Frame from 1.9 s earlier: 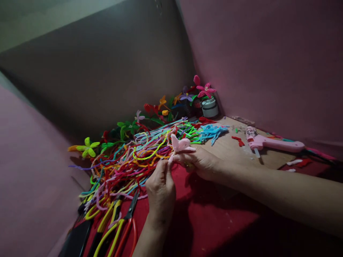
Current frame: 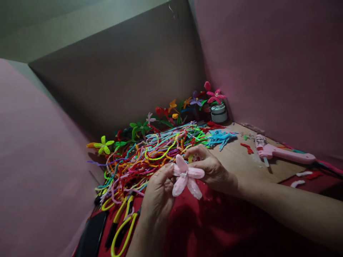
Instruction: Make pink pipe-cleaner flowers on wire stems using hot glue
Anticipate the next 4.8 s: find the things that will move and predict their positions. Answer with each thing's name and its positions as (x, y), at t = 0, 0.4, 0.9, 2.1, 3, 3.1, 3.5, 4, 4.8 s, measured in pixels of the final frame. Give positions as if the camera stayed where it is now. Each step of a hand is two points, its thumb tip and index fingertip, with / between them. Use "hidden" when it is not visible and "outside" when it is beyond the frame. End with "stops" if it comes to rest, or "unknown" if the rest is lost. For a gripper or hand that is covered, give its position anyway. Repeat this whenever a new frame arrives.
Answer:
pink pipe-cleaner flower on wire stem: (185, 175) (190, 183) (192, 176) (189, 163) (189, 161) (189, 160) (189, 160) (190, 157) (192, 148)
left hand: (175, 165)/(175, 164) (196, 177)/(195, 175) (196, 158)/(191, 169) (188, 173)/(183, 163) (178, 176)/(177, 165) (182, 179)/(187, 170) (190, 181)/(198, 171) (189, 178)/(200, 168) (182, 166)/(174, 157)
right hand: (187, 174)/(184, 174) (185, 180)/(187, 183) (187, 175)/(187, 177) (190, 166)/(191, 167) (190, 161)/(193, 167) (190, 161)/(192, 167) (189, 164)/(192, 168) (191, 162)/(193, 163) (192, 155)/(195, 155)

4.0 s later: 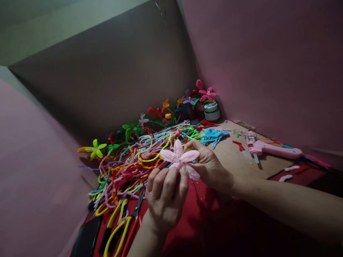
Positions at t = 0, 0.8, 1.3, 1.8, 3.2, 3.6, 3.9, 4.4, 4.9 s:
pink pipe-cleaner flower on wire stem: (178, 158) (181, 149) (182, 148) (177, 146) (173, 151) (173, 151) (174, 149) (177, 149) (180, 148)
left hand: (178, 180)/(188, 170) (171, 169)/(163, 160) (179, 165)/(180, 158) (176, 161)/(180, 165) (174, 163)/(178, 169) (174, 161)/(177, 166) (175, 162)/(177, 168) (178, 163)/(182, 168) (178, 162)/(181, 172)
right hand: (179, 164)/(182, 165) (180, 157)/(184, 156) (178, 157)/(182, 157) (174, 156)/(175, 156) (172, 165)/(172, 163) (173, 161)/(173, 163) (176, 162)/(176, 163) (178, 157)/(178, 162) (178, 158)/(176, 159)

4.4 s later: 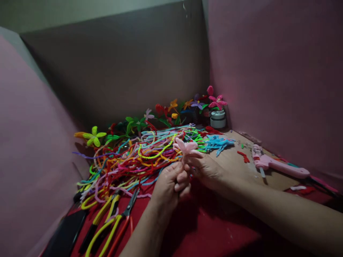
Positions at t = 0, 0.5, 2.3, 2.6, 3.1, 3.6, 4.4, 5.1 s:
left hand: (185, 163)/(188, 170) (185, 163)/(187, 173) (183, 163)/(188, 172) (185, 168)/(187, 172) (188, 165)/(191, 172) (185, 170)/(188, 177) (186, 167)/(188, 173) (190, 169)/(189, 175)
right hand: (186, 157)/(185, 162) (187, 158)/(183, 159) (188, 158)/(184, 166) (188, 161)/(189, 168) (189, 160)/(186, 162) (186, 162)/(186, 164) (189, 162)/(189, 165) (188, 163)/(189, 165)

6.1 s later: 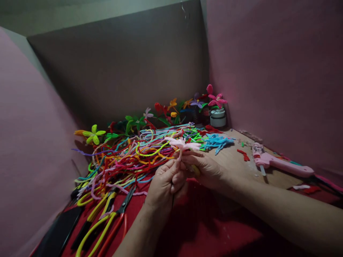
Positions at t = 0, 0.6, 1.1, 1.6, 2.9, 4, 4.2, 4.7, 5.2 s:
left hand: (181, 161)/(183, 168) (181, 166)/(183, 170) (178, 169)/(181, 172) (182, 161)/(184, 166) (178, 171)/(182, 169) (186, 166)/(186, 174) (183, 167)/(184, 173) (180, 162)/(182, 169) (184, 164)/(186, 176)

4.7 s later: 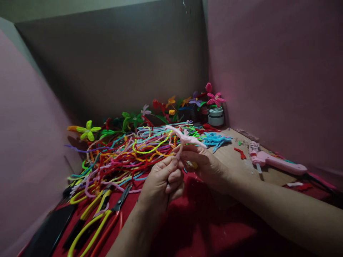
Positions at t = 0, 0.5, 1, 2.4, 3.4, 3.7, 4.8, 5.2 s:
left hand: (178, 158)/(181, 166) (183, 161)/(184, 172) (180, 166)/(184, 166) (181, 160)/(184, 166) (180, 160)/(180, 170) (180, 158)/(182, 168) (180, 165)/(181, 168) (179, 163)/(180, 173)

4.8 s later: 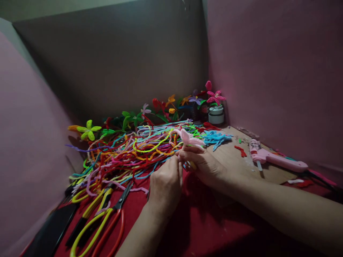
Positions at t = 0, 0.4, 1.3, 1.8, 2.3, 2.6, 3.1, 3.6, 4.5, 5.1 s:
pink pipe-cleaner flower on wire stem: (188, 139) (185, 139) (185, 139) (186, 138) (179, 135) (182, 135) (184, 137) (186, 137) (184, 134) (184, 139)
left hand: (180, 163)/(181, 167) (179, 161)/(180, 172) (181, 163)/(184, 169) (181, 164)/(182, 166) (179, 157)/(178, 170) (179, 157)/(182, 162) (178, 163)/(182, 166) (180, 159)/(182, 170) (179, 157)/(180, 167) (177, 164)/(180, 169)
right hand: (181, 155)/(184, 156) (180, 156)/(181, 156) (181, 157)/(180, 156) (181, 154)/(181, 152) (180, 155)/(177, 156) (181, 155)/(175, 153) (183, 159)/(181, 162) (182, 156)/(181, 157) (181, 154)/(178, 159) (182, 159)/(175, 158)

